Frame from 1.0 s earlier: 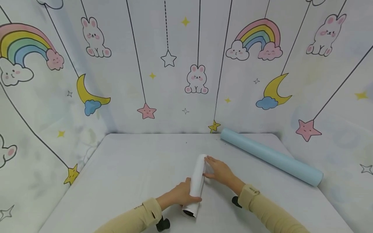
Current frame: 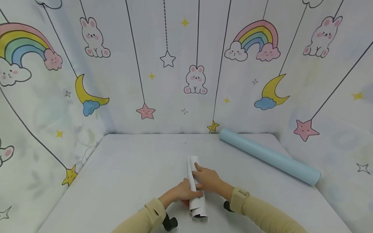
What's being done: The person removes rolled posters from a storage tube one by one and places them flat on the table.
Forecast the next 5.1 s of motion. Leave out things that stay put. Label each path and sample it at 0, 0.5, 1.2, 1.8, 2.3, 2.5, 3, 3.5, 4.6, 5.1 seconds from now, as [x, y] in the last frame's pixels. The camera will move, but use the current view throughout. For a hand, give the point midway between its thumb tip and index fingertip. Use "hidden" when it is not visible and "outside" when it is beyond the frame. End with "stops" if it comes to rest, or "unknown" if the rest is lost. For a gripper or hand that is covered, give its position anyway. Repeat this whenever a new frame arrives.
left hand: [197, 190] [194, 180] [189, 186] [187, 189] unknown
right hand: [193, 180] [190, 182] [190, 187] [193, 187] [196, 187] [197, 189] [206, 190] [210, 190] [227, 189] [234, 187]

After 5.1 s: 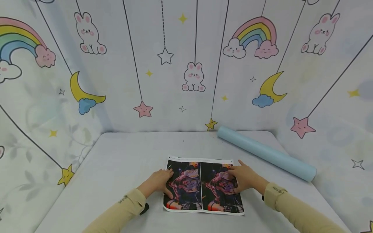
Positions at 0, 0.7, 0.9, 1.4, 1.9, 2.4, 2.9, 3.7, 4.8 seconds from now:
white-backed poster with two dark photos: [201, 185] [201, 183] [201, 184] [201, 184] [202, 184] [199, 179] [198, 176] [199, 170] [197, 170]
left hand: [174, 186] [173, 186] [172, 186] [172, 188] [174, 189] [174, 181] [177, 180] [194, 185] [191, 191]
right hand: [233, 184] [235, 184] [235, 184] [236, 184] [235, 184] [233, 186] [230, 189] [225, 192] [217, 205]

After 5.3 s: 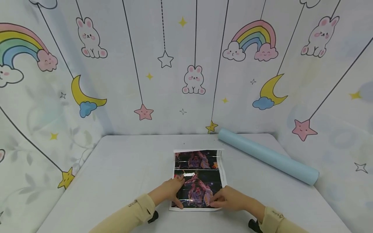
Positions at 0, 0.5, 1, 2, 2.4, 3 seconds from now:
left hand: [185, 195] [185, 195] [185, 196] [185, 203] stops
right hand: [212, 205] [215, 184] [215, 172] [214, 167] [214, 164] [215, 164]

